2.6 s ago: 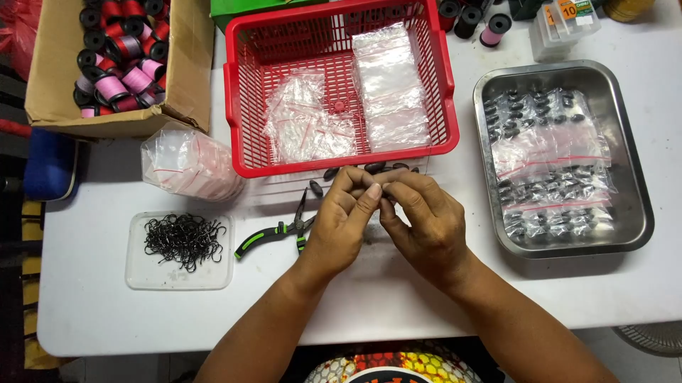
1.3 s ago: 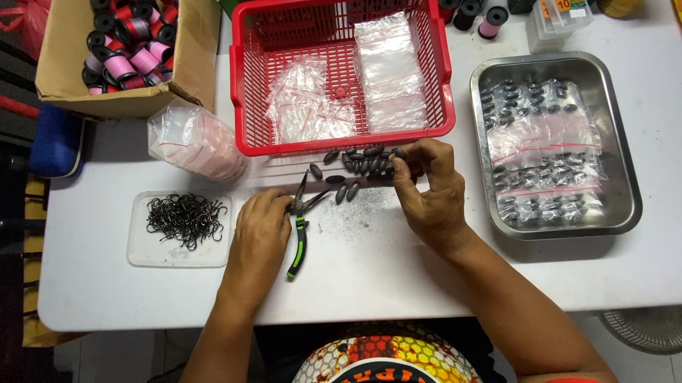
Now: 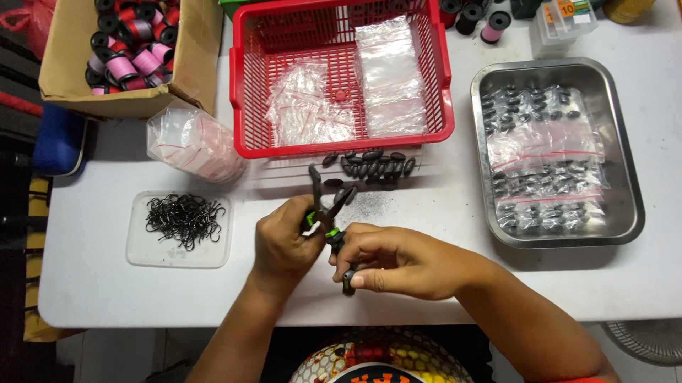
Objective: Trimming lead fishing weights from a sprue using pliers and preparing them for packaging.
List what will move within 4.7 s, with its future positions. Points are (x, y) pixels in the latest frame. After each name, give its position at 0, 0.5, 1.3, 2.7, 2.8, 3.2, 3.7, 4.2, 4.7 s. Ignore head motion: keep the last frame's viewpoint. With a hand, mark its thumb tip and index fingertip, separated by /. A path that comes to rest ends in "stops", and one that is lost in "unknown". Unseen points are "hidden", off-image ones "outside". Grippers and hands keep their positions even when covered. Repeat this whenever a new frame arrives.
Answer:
black and green pliers: (329, 231) (326, 233) (334, 237) (342, 242) stops
oval lead fishing weight: (348, 282) (399, 204) (385, 169) (370, 189) (371, 189) (368, 190) (387, 172) (386, 172) (377, 174)
left hand: (329, 214)/(321, 210) (363, 193)/(355, 202) (362, 194)/(364, 210) (372, 205)/(372, 219) (372, 203)/(371, 220) (368, 207)/(370, 220) (366, 200)/(369, 215) (367, 200)/(370, 215) (368, 202)/(368, 220)
right hand: (352, 281)/(338, 276) (403, 212)/(385, 199) (391, 167)/(381, 158) (366, 189)/(363, 180) (366, 189)/(363, 180) (364, 190)/(359, 179) (392, 174)/(386, 157) (388, 177)/(383, 160) (381, 174)/(377, 160)

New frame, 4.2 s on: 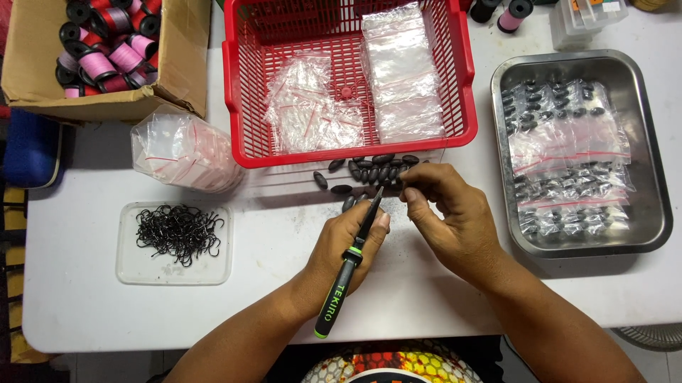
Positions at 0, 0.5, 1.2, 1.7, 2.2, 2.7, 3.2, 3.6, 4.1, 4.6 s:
oval lead fishing weight: (406, 185) (397, 188) (391, 202) stops
right hand: (409, 190)/(403, 171) (401, 187)/(397, 173) (386, 202)/(380, 190) (387, 204)/(383, 191) (388, 205)/(382, 193) (393, 201)/(393, 190) (389, 198)/(385, 191) stops

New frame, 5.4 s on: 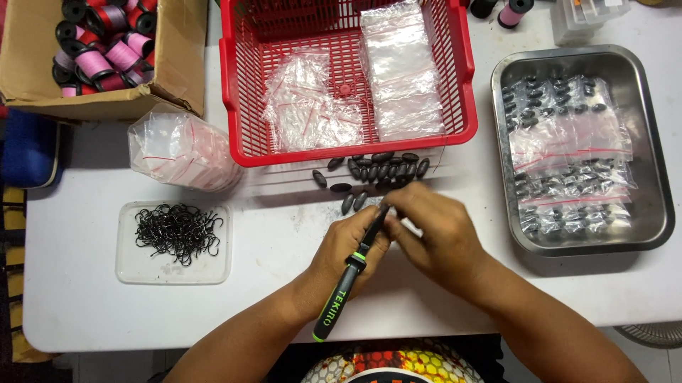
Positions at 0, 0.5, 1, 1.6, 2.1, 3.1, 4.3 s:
oval lead fishing weight: (390, 209) (393, 202) (402, 185) (393, 203) (396, 201) (407, 186) (393, 206)
left hand: (390, 223)/(386, 240) (390, 226)/(390, 240) (384, 212)/(383, 230) (395, 217)/(376, 229) (401, 232)/(389, 242) stops
right hand: (380, 211)/(377, 202) (388, 203)/(385, 195) (408, 175)/(397, 181) (398, 193)/(381, 199) (398, 205)/(383, 187) (407, 187)/(401, 175) (394, 207)/(386, 191)

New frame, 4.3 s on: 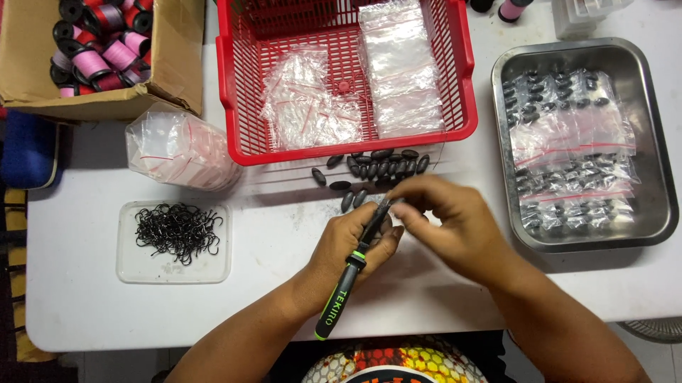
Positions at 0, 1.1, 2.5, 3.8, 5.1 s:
oval lead fishing weight: (393, 203) (392, 213) (406, 186) (407, 184) (392, 213)
right hand: (395, 205)/(387, 189) (390, 216)/(377, 198) (409, 188)/(398, 177) (407, 188)/(401, 176) (388, 212)/(381, 197)

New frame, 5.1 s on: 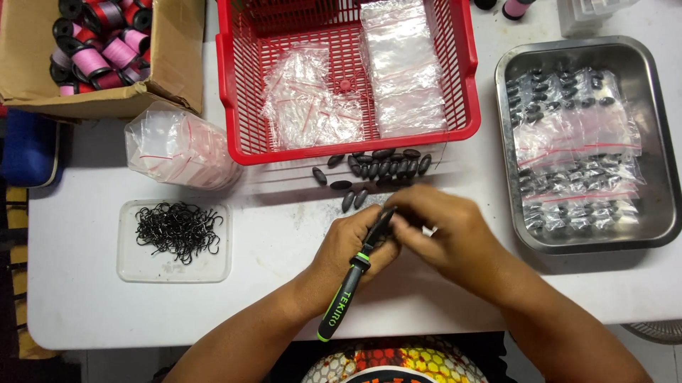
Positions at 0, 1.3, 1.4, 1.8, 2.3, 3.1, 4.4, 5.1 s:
oval lead fishing weight: (391, 214) (405, 185) (404, 191) (399, 198) (392, 214) (413, 182) (395, 211) (393, 212)
right hand: (388, 213)/(380, 197) (403, 187)/(400, 177) (405, 193)/(399, 181) (404, 205)/(392, 190) (390, 213)/(378, 198) (422, 182)/(413, 168) (390, 212)/(380, 196) (390, 211)/(382, 198)

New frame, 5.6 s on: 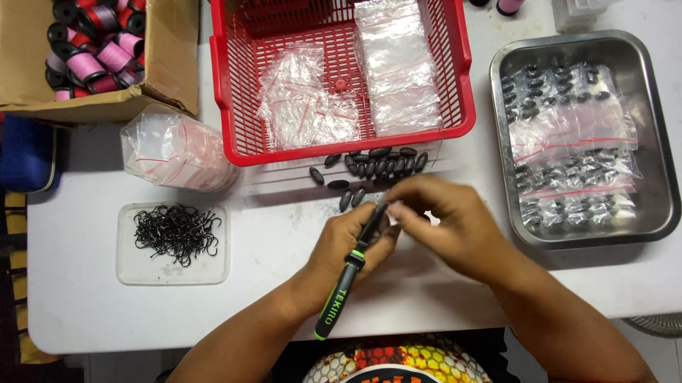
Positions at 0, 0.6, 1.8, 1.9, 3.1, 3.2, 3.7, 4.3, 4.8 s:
black and green pliers: (355, 259) (334, 246) (357, 260) (358, 259) (354, 258) (355, 259) (356, 261) (336, 246) (332, 244)
oval lead fishing weight: (391, 204) (383, 206) (388, 213) (394, 202) (405, 190) (390, 201) (389, 212) (396, 194) (383, 207)
left hand: (399, 234)/(386, 240) (381, 206)/(369, 224) (394, 228)/(384, 240) (395, 233)/(384, 239) (394, 227)/(384, 237) (393, 229)/(385, 238) (395, 236)/(386, 244) (376, 208)/(372, 222) (380, 206)/(367, 220)
right hand: (393, 208)/(382, 196) (389, 201)/(377, 199) (384, 215)/(375, 202) (390, 199)/(384, 188) (410, 191)/(401, 177) (392, 201)/(381, 191) (383, 212)/(374, 199) (405, 192)/(395, 180) (391, 201)/(380, 197)

